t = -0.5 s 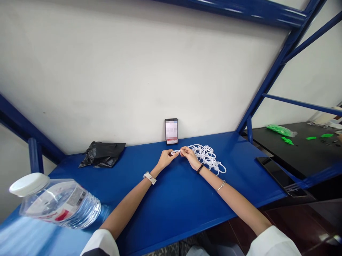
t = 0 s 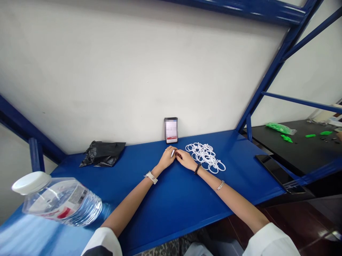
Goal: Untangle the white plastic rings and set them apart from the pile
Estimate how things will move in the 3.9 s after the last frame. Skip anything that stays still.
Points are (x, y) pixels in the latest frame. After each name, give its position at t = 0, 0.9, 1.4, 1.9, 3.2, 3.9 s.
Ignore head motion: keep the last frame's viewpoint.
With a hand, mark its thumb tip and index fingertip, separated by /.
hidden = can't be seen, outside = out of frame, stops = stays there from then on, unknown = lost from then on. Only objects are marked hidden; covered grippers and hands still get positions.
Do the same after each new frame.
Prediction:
white plastic ring: (173, 153) (174, 152) (173, 148) (176, 147) (178, 156) (180, 152)
left hand: (174, 154)/(178, 151) (174, 150)/(174, 151) (172, 144)/(174, 152) (177, 149)/(179, 151) (180, 149)/(174, 159) (177, 148)/(177, 153)

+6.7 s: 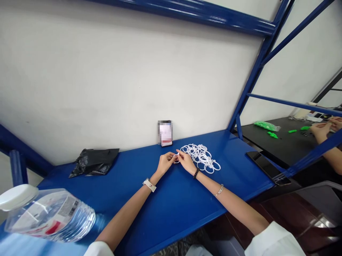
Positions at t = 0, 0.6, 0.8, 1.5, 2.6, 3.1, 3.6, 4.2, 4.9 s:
left hand: (178, 156)/(177, 157) (181, 157)/(177, 167) (180, 156)/(173, 166) (177, 156)/(172, 164) (179, 157)/(174, 162) (179, 157)/(174, 163) (176, 153)/(175, 162) (172, 148)/(179, 154) (179, 156)/(178, 159)
right hand: (177, 156)/(174, 150) (179, 160)/(172, 162) (178, 161)/(177, 165) (178, 157)/(171, 156) unknown

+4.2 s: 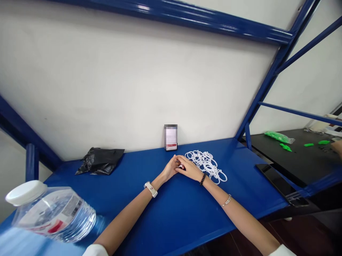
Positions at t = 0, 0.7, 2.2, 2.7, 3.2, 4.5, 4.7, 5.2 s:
white plastic ring: (176, 157) (181, 160) (181, 160) (182, 160) (179, 161) (183, 160) (182, 160) (180, 162)
left hand: (177, 154)/(184, 160) (183, 163)/(182, 166) (180, 158)/(180, 165) (180, 158)/(179, 166) (176, 155)/(179, 163) (184, 162)/(183, 166) (183, 161)/(183, 163) (181, 160)/(182, 161)
right hand: (176, 167)/(173, 157) (183, 158)/(178, 154) unknown

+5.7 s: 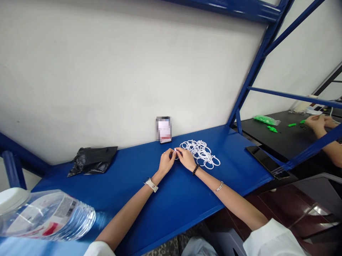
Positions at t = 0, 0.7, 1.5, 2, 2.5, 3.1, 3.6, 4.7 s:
white plastic ring: (176, 154) (162, 151) (160, 151) stops
white plastic ring: hidden hidden (187, 144) (176, 149) (174, 149) (174, 150) (173, 151) (201, 129)
left hand: (176, 152)/(177, 155) (159, 148)/(160, 148) (172, 153)/(174, 147) (176, 156)/(176, 153) (175, 153)/(174, 152) (175, 153)/(175, 149) (175, 153)/(176, 146) (172, 152)/(172, 142)
right hand: (177, 151)/(173, 149) (185, 149)/(183, 149) (188, 141)/(185, 141) (177, 150)/(174, 146) (178, 151)/(174, 144) (178, 149)/(179, 153) (176, 151)/(176, 153) (200, 132)/(199, 135)

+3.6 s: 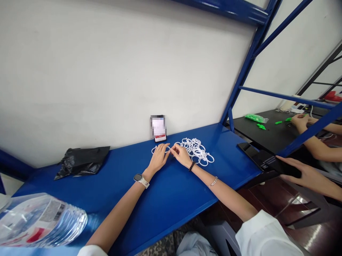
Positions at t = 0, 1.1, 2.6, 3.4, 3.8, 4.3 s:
white plastic ring: (168, 149) (196, 127) (170, 152) stops
left hand: (169, 151)/(171, 144) (167, 151)/(167, 140) (168, 154)/(167, 152) (169, 152)/(170, 152) stops
right hand: (171, 149)/(171, 151) (194, 130)/(193, 133) (173, 154)/(170, 152) (171, 154)/(169, 147) (168, 156)/(169, 149) (168, 154)/(168, 150)

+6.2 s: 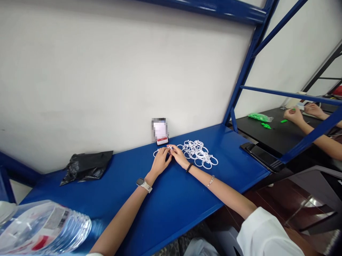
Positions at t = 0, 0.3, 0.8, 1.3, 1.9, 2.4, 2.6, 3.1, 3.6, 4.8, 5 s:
white plastic ring: (170, 147) (170, 146) (171, 144) (170, 145) (166, 150) (166, 152) (166, 152) (165, 152) (164, 151) (172, 153) (172, 153)
right hand: (169, 150)/(166, 147) (171, 148)/(168, 143) (171, 152)/(170, 144) (173, 147)/(172, 145) (169, 150)/(170, 148) (171, 149)/(169, 149) (171, 149)/(169, 149) (170, 150)/(170, 150) (171, 148)/(171, 147) (175, 149)/(176, 152) (176, 149)/(177, 153)

